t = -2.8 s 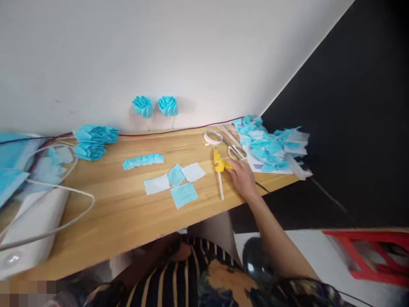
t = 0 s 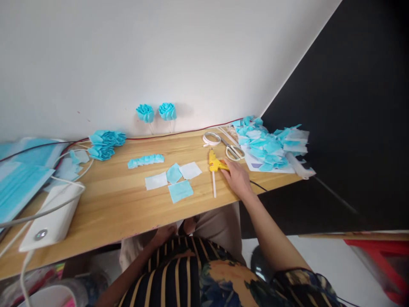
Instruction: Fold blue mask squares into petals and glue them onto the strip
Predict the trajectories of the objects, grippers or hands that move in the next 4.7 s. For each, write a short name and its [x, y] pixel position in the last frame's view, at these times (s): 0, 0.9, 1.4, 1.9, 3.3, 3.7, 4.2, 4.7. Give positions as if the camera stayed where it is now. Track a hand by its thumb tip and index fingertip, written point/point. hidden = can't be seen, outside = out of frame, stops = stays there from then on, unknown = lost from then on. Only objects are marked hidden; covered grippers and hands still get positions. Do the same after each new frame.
yellow hot glue gun: [215, 163] [223, 165] stops
right hand: [223, 169]/[222, 160] [232, 153]/[233, 151] [218, 145]/[214, 140] [215, 140]/[215, 141] [215, 133]/[217, 137] [214, 138]/[216, 138] [237, 140]/[234, 139] [238, 157]/[235, 153]

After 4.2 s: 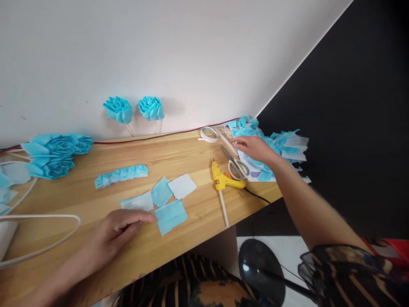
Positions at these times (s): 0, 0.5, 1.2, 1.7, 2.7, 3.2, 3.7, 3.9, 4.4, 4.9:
white and blue mask square: [182, 186] [182, 186] [180, 189] [163, 172] [156, 187] [158, 189] [157, 184] [157, 183] [158, 180] [156, 164]
white-handled scissors: [235, 165] [226, 159] stops
left hand: [140, 220]/[152, 222] [141, 209]/[149, 212] [158, 182]/[163, 189] [157, 179]/[167, 168] [155, 173]/[157, 182] [159, 176]/[164, 189] [168, 186]/[168, 183] [167, 186]/[168, 183] [164, 185]/[163, 166] [149, 171]/[140, 149]
right hand: [234, 145]/[230, 143] [234, 164]/[230, 159] [182, 178]/[177, 174] [174, 167]/[177, 168] [183, 178]/[174, 163] [172, 187]/[169, 191] [170, 183]/[170, 185] [170, 181]/[171, 183] [169, 176]/[168, 163] [165, 167]/[158, 147]

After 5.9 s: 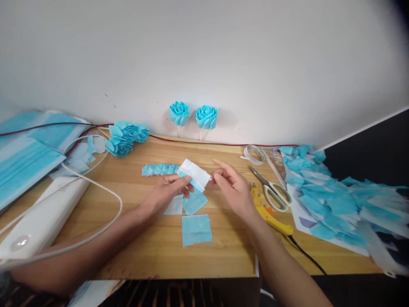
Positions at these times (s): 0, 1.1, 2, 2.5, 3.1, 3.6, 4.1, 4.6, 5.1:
white and blue mask square: [194, 175] [197, 177] [194, 177] [196, 176] [203, 177] [202, 189] [201, 190] [198, 192] [197, 193]
left hand: [192, 177]/[192, 189] [194, 177]/[195, 187] [201, 186]/[201, 177] [200, 188]/[195, 166] [198, 185]/[196, 166] [199, 192]/[194, 201] [198, 191]/[198, 196] [197, 187]/[195, 196] [199, 185]/[195, 193]
right hand: [215, 174]/[212, 160] [202, 192]/[196, 194] [203, 186]/[202, 187] [204, 184]/[204, 175] [200, 190]/[201, 164] [202, 186]/[200, 183] [202, 186]/[203, 184] [207, 187]/[201, 189] [206, 187]/[199, 190]

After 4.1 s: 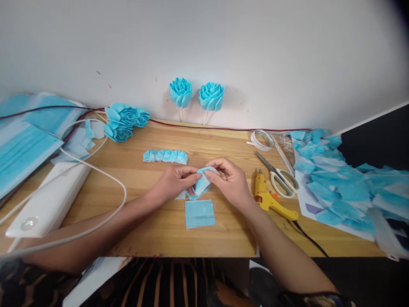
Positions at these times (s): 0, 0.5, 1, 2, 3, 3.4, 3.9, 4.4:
left hand: [201, 177]/[201, 182] [201, 173]/[198, 182] [203, 171]/[199, 179] [200, 168]/[193, 182] [201, 174]/[195, 183] [202, 177]/[197, 185] [203, 175]/[196, 186] [207, 180]/[197, 192]
right hand: [206, 172]/[206, 170] [212, 173]/[204, 175] [210, 173]/[203, 176] [200, 177]/[199, 179] [206, 171]/[212, 179] [204, 174]/[211, 180] [302, 182]/[291, 176] [277, 211]/[267, 189]

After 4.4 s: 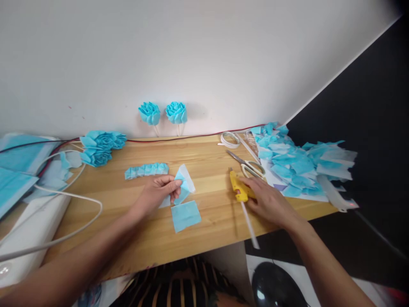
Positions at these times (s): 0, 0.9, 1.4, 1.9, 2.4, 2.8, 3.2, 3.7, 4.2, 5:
yellow hot glue gun: [239, 188] [227, 191] [226, 193] [231, 196] [224, 195] [223, 198] [228, 197] [221, 205] [256, 188] [248, 189]
left hand: [183, 181]/[178, 194] [188, 190]/[181, 199] [187, 189]/[180, 199] [182, 180]/[177, 194] [185, 182]/[178, 196] [184, 181]/[178, 197] [184, 181]/[178, 195] [183, 180]/[177, 195] [182, 176]/[176, 190] [188, 188]/[178, 198]
right hand: [250, 195]/[239, 179] [222, 196]/[208, 186] [218, 199]/[208, 180] [223, 204]/[216, 180] [216, 202]/[208, 182] [216, 205]/[209, 183] [220, 205]/[214, 181] [218, 212]/[210, 185] [264, 188]/[252, 173] [191, 190]/[186, 171]

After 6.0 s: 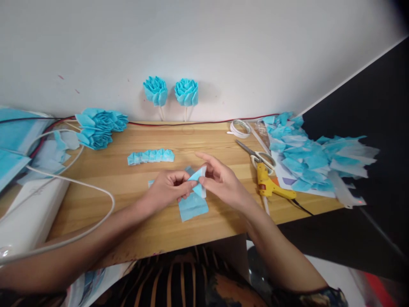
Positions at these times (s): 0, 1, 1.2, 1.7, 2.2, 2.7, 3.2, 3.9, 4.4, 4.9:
yellow hot glue gun: [267, 182] [267, 182] [267, 182] [267, 182] [267, 182] [267, 182] [267, 182] [266, 178] [254, 190] [243, 191]
white and blue mask square: [199, 181] [195, 176] [195, 176] [196, 174] [195, 174] [197, 174] [193, 177] [192, 172] [196, 177] [196, 178]
left hand: [199, 184]/[187, 193] [197, 176]/[186, 186] [197, 177]/[186, 187] [197, 179]/[186, 189] [197, 180]/[186, 189] [198, 181]/[190, 188] [196, 182]/[188, 188] [196, 175]/[187, 183] [198, 181]/[188, 189] [197, 182]/[189, 191]
right hand: [199, 180]/[193, 154] [211, 183]/[202, 178] [207, 183]/[197, 185] [201, 182]/[202, 183] [199, 180]/[205, 178] [199, 182]/[202, 162] [236, 171]/[232, 158] [275, 190]/[268, 170] [248, 196]/[240, 172] [236, 196]/[228, 174]

